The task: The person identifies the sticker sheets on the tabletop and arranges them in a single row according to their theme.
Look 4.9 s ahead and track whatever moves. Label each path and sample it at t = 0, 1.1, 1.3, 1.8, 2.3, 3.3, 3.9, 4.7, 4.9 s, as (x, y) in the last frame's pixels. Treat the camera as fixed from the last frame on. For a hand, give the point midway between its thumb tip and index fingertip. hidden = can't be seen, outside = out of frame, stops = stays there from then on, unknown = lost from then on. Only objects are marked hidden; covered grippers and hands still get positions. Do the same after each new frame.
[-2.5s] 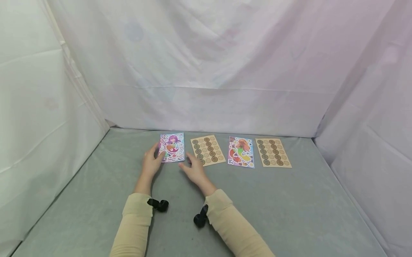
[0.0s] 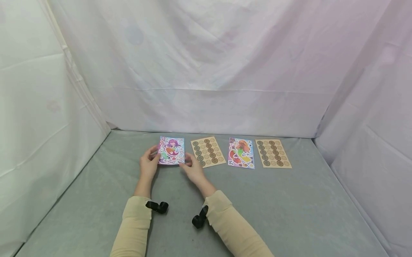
purple-haired mermaid sticker sheet: (171, 151) (173, 148) (174, 148) (176, 149) (176, 150) (175, 155) (175, 160) (173, 170) (173, 171)
left hand: (157, 150) (158, 149) (158, 149) (159, 150) (159, 151) (159, 155) (159, 159) (157, 166) (157, 167)
right hand: (182, 159) (186, 157) (188, 155) (192, 154) (192, 154) (193, 158) (193, 163) (189, 171) (189, 173)

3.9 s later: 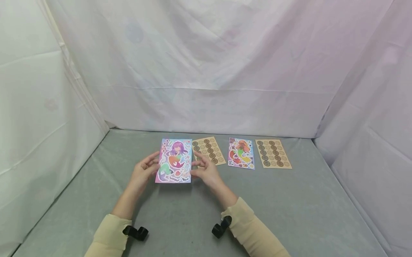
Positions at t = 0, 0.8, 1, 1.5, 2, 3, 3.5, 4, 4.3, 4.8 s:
purple-haired mermaid sticker sheet: (174, 161) (173, 170) (172, 171) (171, 176) (168, 182) (166, 192) (165, 195) stops
left hand: (159, 160) (157, 166) (156, 168) (154, 171) (152, 175) (151, 182) (151, 183) stops
right hand: (192, 163) (189, 172) (189, 173) (187, 178) (185, 183) (182, 193) (182, 195) stops

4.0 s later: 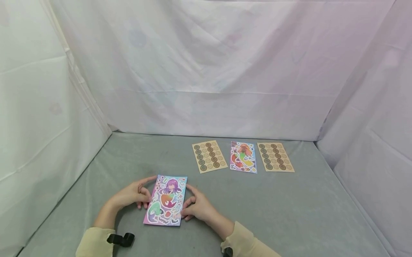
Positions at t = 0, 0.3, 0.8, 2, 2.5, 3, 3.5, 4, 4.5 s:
left hand: (153, 189) (153, 189) (152, 190) (153, 189) (153, 186) (155, 180) (157, 175) (164, 167) (173, 161)
right hand: (183, 200) (183, 201) (182, 201) (182, 200) (186, 194) (190, 189) (191, 186) (195, 181) (201, 174)

